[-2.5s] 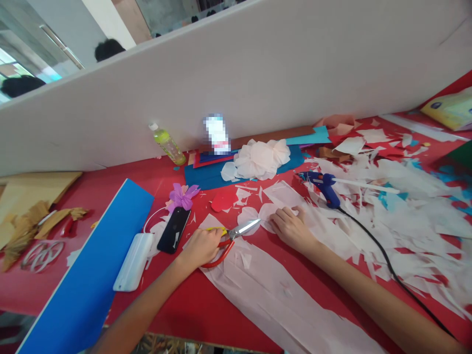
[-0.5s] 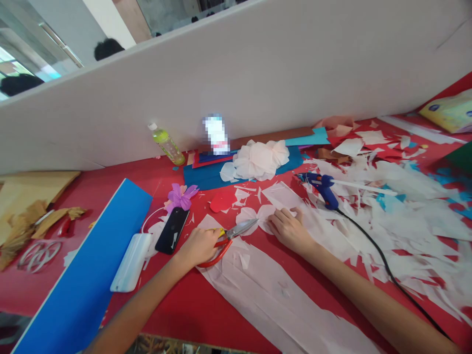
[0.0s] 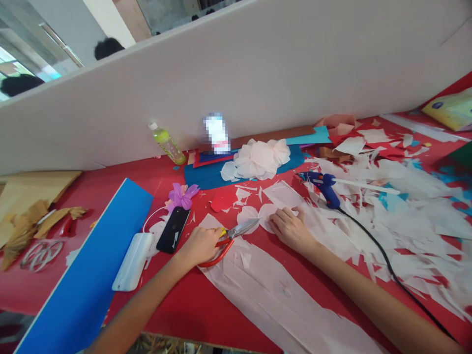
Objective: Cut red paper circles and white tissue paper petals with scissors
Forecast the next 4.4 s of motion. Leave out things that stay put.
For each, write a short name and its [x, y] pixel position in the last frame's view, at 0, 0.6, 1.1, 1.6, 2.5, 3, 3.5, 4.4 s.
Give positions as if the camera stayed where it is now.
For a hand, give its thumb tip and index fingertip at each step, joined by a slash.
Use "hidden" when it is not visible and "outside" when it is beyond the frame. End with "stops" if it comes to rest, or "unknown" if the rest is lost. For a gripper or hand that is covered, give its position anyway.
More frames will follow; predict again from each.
scissors with red and yellow handles: [232, 233] [230, 231] [232, 231] [233, 233] [235, 234] [235, 234] [230, 230] [216, 218]
left hand: [223, 242]/[219, 239] [224, 240]/[220, 236] [225, 241]/[221, 237] [226, 243]/[222, 239] [222, 248]/[223, 242] [224, 248]/[223, 241] [226, 246]/[222, 238] [222, 228]/[217, 228]

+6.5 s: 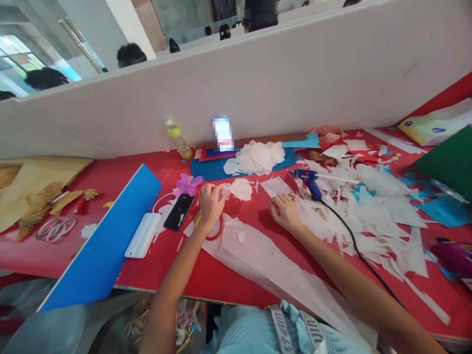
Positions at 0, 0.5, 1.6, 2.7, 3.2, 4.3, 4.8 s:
long white tissue paper strip: [277, 269] [277, 269] [277, 269] [277, 269] [277, 269] [278, 261] [293, 237]
white tissue petal: [225, 190] [204, 177] [204, 157] hidden hidden hidden hidden
white tissue petal: [241, 189] [217, 170] [216, 157] hidden hidden hidden hidden
left hand: [221, 192]/[222, 192] [202, 178]/[202, 178] [201, 158]/[200, 158] [221, 189]/[224, 189] [239, 222]/[242, 223] [248, 229]/[250, 231] [244, 214]/[243, 217]
right hand: [272, 203]/[270, 206] [270, 207]/[269, 210] [269, 206]/[268, 210] [273, 207]/[272, 211] [275, 205]/[273, 210] [274, 206]/[273, 210] [270, 211]/[270, 216]

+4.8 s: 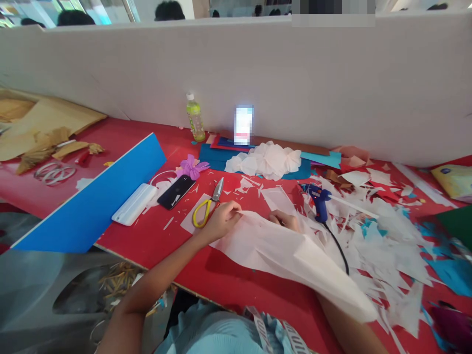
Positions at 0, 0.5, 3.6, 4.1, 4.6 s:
long white tissue paper strip: [288, 253] [290, 227] [285, 217] [269, 208] [255, 207]
left hand: [242, 213]/[239, 215] [239, 206]/[239, 206] [207, 189]/[208, 184] [197, 201]/[211, 188] unknown
right hand: [269, 217]/[267, 223] [268, 237]/[272, 225] [342, 247]/[332, 236] [377, 239]/[350, 225] [315, 232]/[327, 223]

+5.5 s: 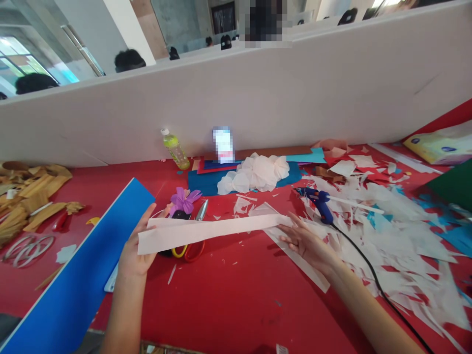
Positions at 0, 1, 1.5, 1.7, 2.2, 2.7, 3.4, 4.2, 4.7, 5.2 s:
scissors with red and yellow handles: [199, 218] [199, 218] [199, 218] [199, 218] [199, 218] [199, 218] [199, 218] [197, 222] [196, 228] [203, 230]
long white tissue paper strip: [218, 228] [292, 226] [313, 247] [314, 248] [320, 257] stops
round red paper cutout: hidden hidden hidden hidden hidden [221, 207] [236, 233] [230, 223] stops
left hand: [155, 224]/[156, 204] [188, 234]/[181, 204] [212, 225]/[217, 212] [215, 226]/[221, 213] [218, 217]/[222, 208] [208, 205]/[209, 204] [232, 247]/[239, 239] [200, 235]/[194, 224] [195, 244]/[187, 248] [202, 256]/[212, 258]

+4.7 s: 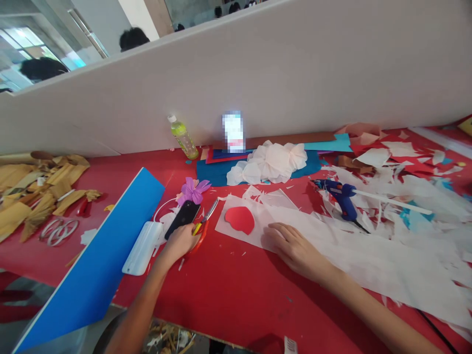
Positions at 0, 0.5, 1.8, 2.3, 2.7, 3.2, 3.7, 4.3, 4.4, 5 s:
scissors with red and yellow handles: [204, 219] [210, 224] [238, 251] [240, 253] [243, 255] [246, 258] [245, 268] [246, 281] [246, 280] [246, 286]
left hand: [204, 234]/[196, 237] [210, 248]/[220, 250] [228, 268]/[218, 281] [230, 281]/[219, 286] unknown
right hand: [275, 243]/[262, 234] [271, 249]/[259, 241] [268, 244]/[261, 236] [267, 243]/[264, 244] [268, 243]/[264, 244] [268, 244]/[265, 245] [267, 247]/[265, 246] stops

